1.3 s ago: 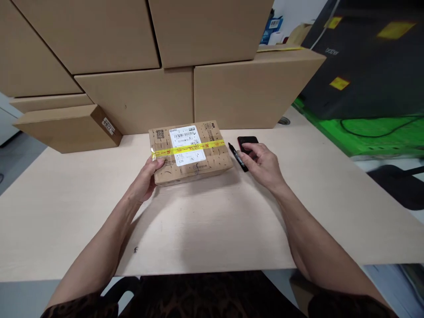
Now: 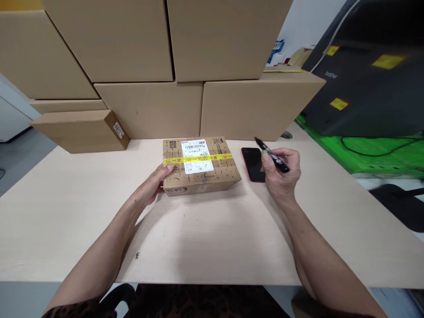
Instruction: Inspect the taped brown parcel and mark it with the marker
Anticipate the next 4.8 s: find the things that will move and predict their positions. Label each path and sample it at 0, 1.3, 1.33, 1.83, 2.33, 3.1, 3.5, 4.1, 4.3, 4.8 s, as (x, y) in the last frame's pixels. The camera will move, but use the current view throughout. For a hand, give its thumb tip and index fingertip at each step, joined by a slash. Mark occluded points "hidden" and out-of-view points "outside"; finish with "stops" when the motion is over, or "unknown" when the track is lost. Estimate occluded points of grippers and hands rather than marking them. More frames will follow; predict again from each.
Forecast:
black marker: (272, 155) (222, 165) (216, 166) (253, 193) (233, 216) (221, 228) stops
smartphone with red case: (254, 164) (254, 164) (254, 164) (254, 164) (254, 164) (251, 162) (252, 165) (227, 170) (189, 183) (192, 179)
right hand: (260, 155)/(271, 154) (218, 153)/(229, 162) (216, 154)/(228, 164) (253, 179)/(249, 178) (247, 206)/(233, 204) (245, 166)/(265, 153) (245, 166)/(260, 159) (243, 165)/(243, 155) (215, 174)/(218, 158) (216, 182)/(219, 165)

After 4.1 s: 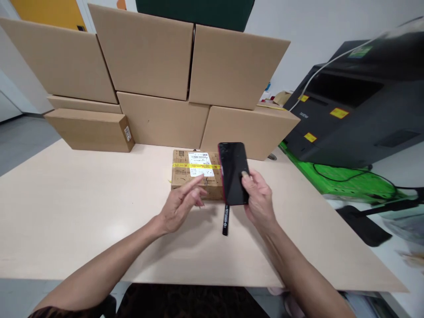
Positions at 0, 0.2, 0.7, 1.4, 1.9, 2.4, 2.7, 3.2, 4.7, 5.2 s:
smartphone with red case: (234, 173) (211, 177) (211, 178) (211, 176) (213, 177) (213, 176) (213, 175) (211, 176) (250, 183) (250, 183)
left hand: (197, 189)/(204, 174) (212, 201)/(214, 179) (211, 201)/(211, 180) (207, 199)/(208, 177) (208, 200)/(211, 179) (208, 199)/(210, 176) (209, 198)/(210, 174) (207, 197)/(207, 171) (197, 189)/(196, 170) (199, 190)/(199, 169)
right hand: (242, 175)/(240, 167) (219, 179)/(220, 167) (218, 187)/(220, 173) (218, 188)/(220, 172) (218, 190)/(223, 169) (217, 189)/(222, 169) (217, 187)/(218, 169) (215, 189)/(218, 170) (251, 185)/(253, 189) (247, 183)/(253, 190)

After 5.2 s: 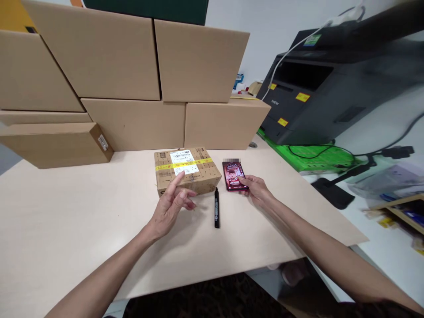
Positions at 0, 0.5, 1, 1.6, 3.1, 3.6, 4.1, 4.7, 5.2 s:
brown parcel with yellow tape: (187, 171) (187, 171) (187, 171) (186, 173) (196, 156) (200, 162) (190, 163) (199, 184) (198, 177)
left hand: (184, 191)/(183, 170) (187, 193)/(186, 170) (183, 189)/(181, 164) (157, 168)/(159, 159) (165, 185)/(164, 165) (166, 197)/(160, 162) (174, 202)/(144, 156) (176, 203)/(184, 203) (177, 199)/(180, 188)

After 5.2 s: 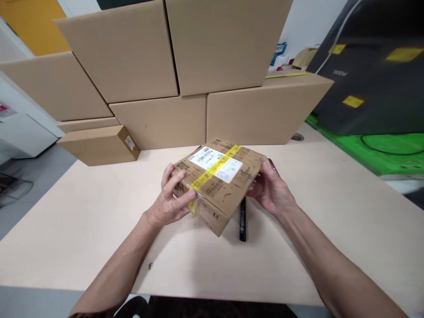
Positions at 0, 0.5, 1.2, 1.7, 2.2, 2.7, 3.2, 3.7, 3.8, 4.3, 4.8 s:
brown parcel with yellow tape: (219, 181) (234, 163) (220, 167) (229, 181) (227, 187) (211, 171) (223, 170) (227, 181) (227, 181) (228, 170) (218, 177)
left hand: (196, 202)/(196, 196) (197, 200)/(179, 161) (165, 167)/(177, 163) (187, 181)/(186, 161) (175, 174)/(189, 172) (175, 178)/(169, 163) (165, 177)/(177, 166) (162, 177)/(187, 165) (167, 180)/(188, 166) (191, 208)/(182, 157) (193, 201)/(186, 180)
right hand: (259, 158)/(250, 161) (266, 170)/(273, 157) (238, 208)/(255, 168) (283, 154)/(256, 156) unknown

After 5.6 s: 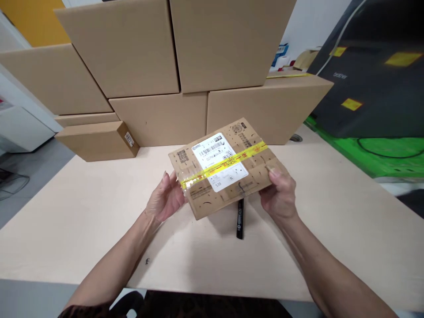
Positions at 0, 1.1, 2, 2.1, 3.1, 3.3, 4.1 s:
brown parcel with yellow tape: (227, 168) (227, 158) (210, 169) (216, 169) (204, 181) (197, 191) (221, 179)
left hand: (169, 172)/(191, 171) (167, 176)/(184, 160) (190, 204)/(187, 164) (192, 206)/(184, 160) (194, 200)/(193, 175) (192, 207)/(207, 184) (188, 192)/(179, 155)
right hand: (266, 168)/(260, 158) (238, 187)/(234, 167) unknown

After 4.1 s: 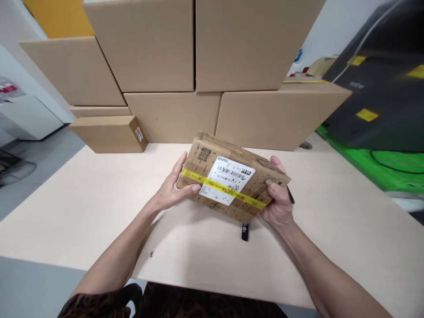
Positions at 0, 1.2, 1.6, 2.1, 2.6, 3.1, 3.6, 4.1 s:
brown parcel with yellow tape: (231, 179) (219, 172) (218, 167) (223, 164) (229, 186) (226, 199) (226, 202) (231, 197)
left hand: (196, 189)/(188, 153) (175, 156)/(180, 171) (173, 156)/(178, 180) (184, 176)/(188, 154) (191, 183)/(190, 156) (189, 187)/(188, 155) (190, 191)/(192, 167) (196, 192)/(195, 155)
right hand: (265, 182)/(271, 158) (255, 175)/(255, 153) (259, 195)/(262, 154) (264, 176)/(247, 170) (258, 186)/(258, 156) (254, 198)/(256, 171) (258, 198)/(259, 177) (265, 184)/(265, 169)

